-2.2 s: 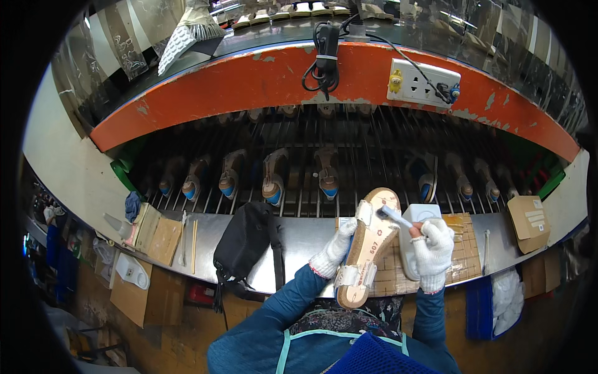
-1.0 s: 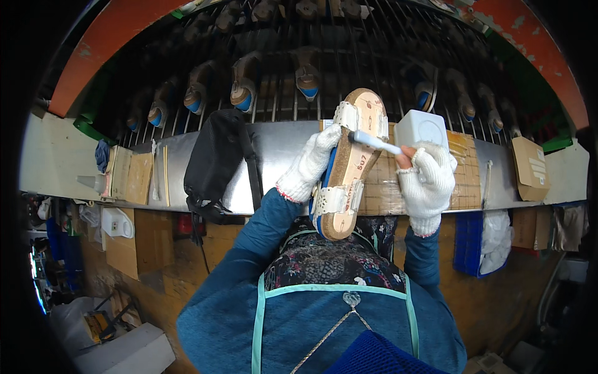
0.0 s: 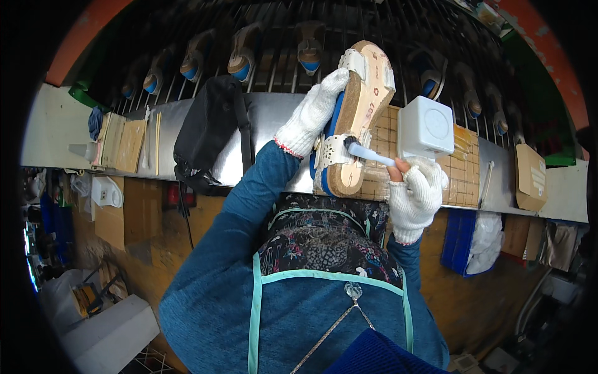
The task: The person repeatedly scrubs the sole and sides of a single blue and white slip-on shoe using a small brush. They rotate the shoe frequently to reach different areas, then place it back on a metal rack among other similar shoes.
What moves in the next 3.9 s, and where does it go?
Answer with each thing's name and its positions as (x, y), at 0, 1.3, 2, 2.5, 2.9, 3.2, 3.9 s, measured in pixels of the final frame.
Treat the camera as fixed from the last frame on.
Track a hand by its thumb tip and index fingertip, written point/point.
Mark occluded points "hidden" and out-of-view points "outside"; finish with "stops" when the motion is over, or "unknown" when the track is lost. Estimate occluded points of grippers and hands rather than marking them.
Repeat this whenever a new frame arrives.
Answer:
white strap sandal on blue last: (354, 120) (317, 106) (353, 120) (358, 129) (358, 133) (355, 80) (361, 55)
small pale blue brush: (370, 154) (346, 175) (339, 186) (347, 196) (399, 132) (492, 126) (439, 60)
left hand: (338, 70)/(353, 71) (282, 63)/(311, 62) (328, 67)/(364, 79) (331, 73)/(382, 94) (351, 86)/(380, 100) (347, 67)/(371, 86) (348, 60)/(347, 69)
right hand: (391, 169)/(399, 161) (372, 182)/(379, 179) (369, 185)/(375, 180) (372, 197)/(380, 191) (419, 151)/(428, 156) (483, 142)/(470, 141) (424, 70)/(433, 73)

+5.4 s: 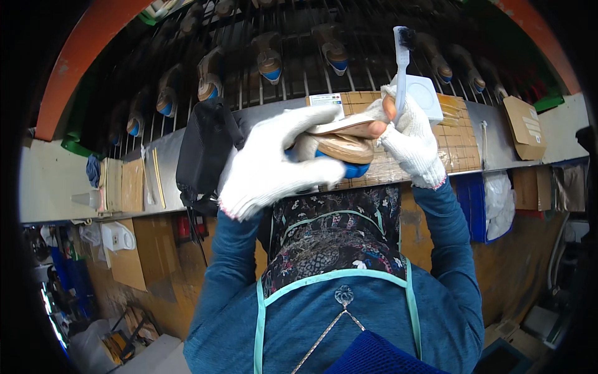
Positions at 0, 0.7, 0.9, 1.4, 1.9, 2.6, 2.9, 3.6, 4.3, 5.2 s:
white strap sandal on blue last with loose white sole: (338, 146) (329, 149) (352, 172) (374, 195) (391, 211) (402, 217) (404, 209) (404, 207) (376, 201) (355, 181)
small pale blue brush: (402, 70) (458, 151) (435, 153) (428, 149) (468, 192) (428, 215) (435, 217) (432, 211) (417, 204) (385, 189)
left hand: (339, 161)/(318, 99) (298, 143)/(284, 116) (331, 205)/(318, 177) (376, 206)/(371, 194) (407, 178)/(401, 177) (440, 186)/(424, 178) (448, 181)/(431, 175) (446, 174)/(433, 164) (415, 161)/(409, 159) (370, 124)/(376, 122)
right hand: (361, 133)/(373, 104) (461, 162)/(458, 163) (446, 165)/(451, 162) (439, 160)/(442, 160) (466, 197)/(459, 193) (444, 230)/(453, 222) (449, 224)/(460, 215) (447, 219)/(455, 206) (426, 209)/(429, 195) (397, 186)/(400, 171)

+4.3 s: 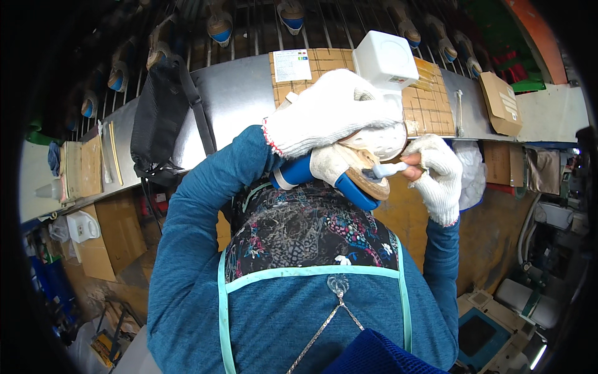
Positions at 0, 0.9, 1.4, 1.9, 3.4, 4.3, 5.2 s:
white strap sandal on blue last with loose white sole: (344, 164) (318, 139) (293, 125) (263, 87) (265, 123) (332, 61) (341, 81)
small pale blue brush: (390, 169) (353, 151) (330, 138) (373, 85) (323, 47) (433, 71) (390, 69)
left hand: (388, 120)/(380, 118) (337, 74)/(344, 75) (286, 62)/(299, 52) (215, 62)/(221, 62) (235, 104)/(213, 92) (377, 109)/(405, 88) (365, 114)/(384, 99)
right hand: (400, 175)/(402, 160) (367, 147)/(371, 131) (346, 134)/(349, 120) (338, 115)/(332, 97) (304, 55)/(289, 60) (426, 87)/(423, 83) (404, 84)/(413, 66)

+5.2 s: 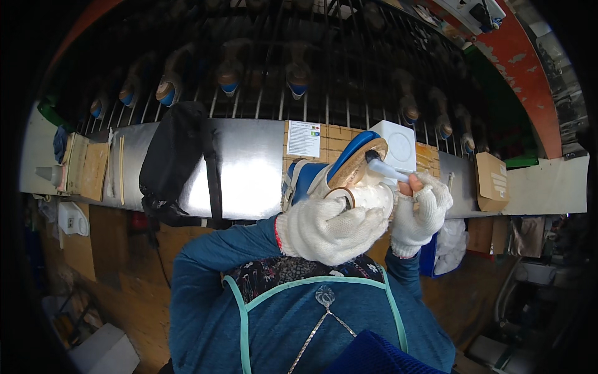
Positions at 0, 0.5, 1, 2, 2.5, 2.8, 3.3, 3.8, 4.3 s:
small pale blue brush: (388, 170) (378, 186) (387, 185) (399, 193) (399, 193) (404, 187) (397, 188) (398, 183) (397, 182)
left hand: (357, 208)/(375, 201) (357, 209)/(373, 204) (353, 183)/(380, 190) (360, 205)/(379, 211) (359, 200)/(376, 203) (361, 200)/(379, 206) (363, 204)/(380, 208) (356, 203)/(377, 206) (356, 204)/(379, 204)
right hand: (397, 183)/(409, 173) (398, 192)/(404, 181) (396, 201)/(404, 191) (410, 204)/(417, 192) (411, 201)/(419, 197) (406, 199)/(416, 194) (406, 195)/(416, 189) (403, 197)/(409, 185) (411, 197)/(418, 190)

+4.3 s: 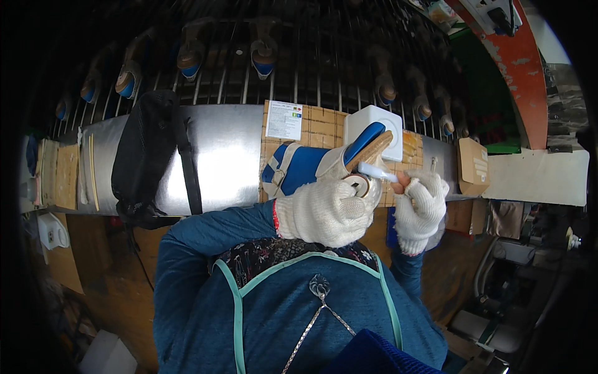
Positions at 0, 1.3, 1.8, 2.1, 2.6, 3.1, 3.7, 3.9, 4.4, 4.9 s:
white strap sandal on blue last with loose white sole: (331, 164) (290, 169) (310, 178) (318, 179) (321, 174) (328, 185) (330, 193) (328, 195) (283, 179) (268, 164)
small pale blue brush: (377, 172) (377, 183) (370, 193) (386, 204) (360, 224) (373, 216) (390, 207) (383, 209) (415, 166) (313, 187)
left hand: (333, 196)/(358, 195) (309, 225)/(304, 232) (325, 237)/(319, 243) (335, 218)/(331, 225) (330, 216)/(342, 223) (340, 231)/(345, 232) (362, 229)/(361, 245) (354, 229)/(353, 243) (299, 234)/(297, 239) (275, 210)/(277, 221)
right hand: (392, 187)/(401, 181) (388, 197)/(390, 199) (381, 204)/(380, 207) (393, 216)/(396, 208) (375, 235)/(387, 229) (384, 241)/(394, 245) (408, 236)/(418, 240) (407, 239)/(417, 239) (415, 177)/(393, 168) (348, 179)/(365, 173)

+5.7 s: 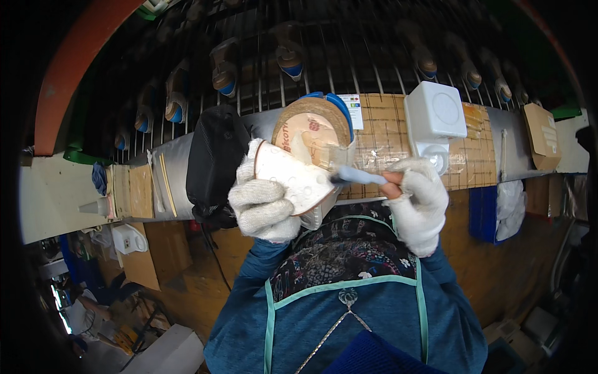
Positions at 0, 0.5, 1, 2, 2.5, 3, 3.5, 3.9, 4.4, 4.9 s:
white strap sandal on blue last with loose white sole: (306, 155) (339, 153) (361, 152) (394, 169) (396, 166) (394, 175) (396, 181) (393, 178) (392, 190) (353, 179)
small pale blue brush: (362, 177) (385, 187) (401, 189) (441, 226) (438, 212) (445, 225) (426, 215) (420, 228) (436, 202) (451, 126)
left hand: (307, 193)/(284, 209) (333, 202)/(323, 210) (356, 195)/(356, 202) (382, 217)/(391, 207) (379, 220)/(392, 209) (373, 226)/(388, 219) (371, 231)/(390, 222) (364, 230)/(379, 223) (367, 224)/(349, 243) (336, 204)/(275, 205)
right hand: (378, 189)/(385, 177) (407, 190)/(416, 177) (429, 193)/(439, 178) (462, 230)/(472, 223) (461, 222)/(471, 218) (465, 231)/(476, 223) (450, 216)/(458, 210) (442, 230)/(450, 221) (458, 207)/(465, 199) (434, 157)/(382, 112)

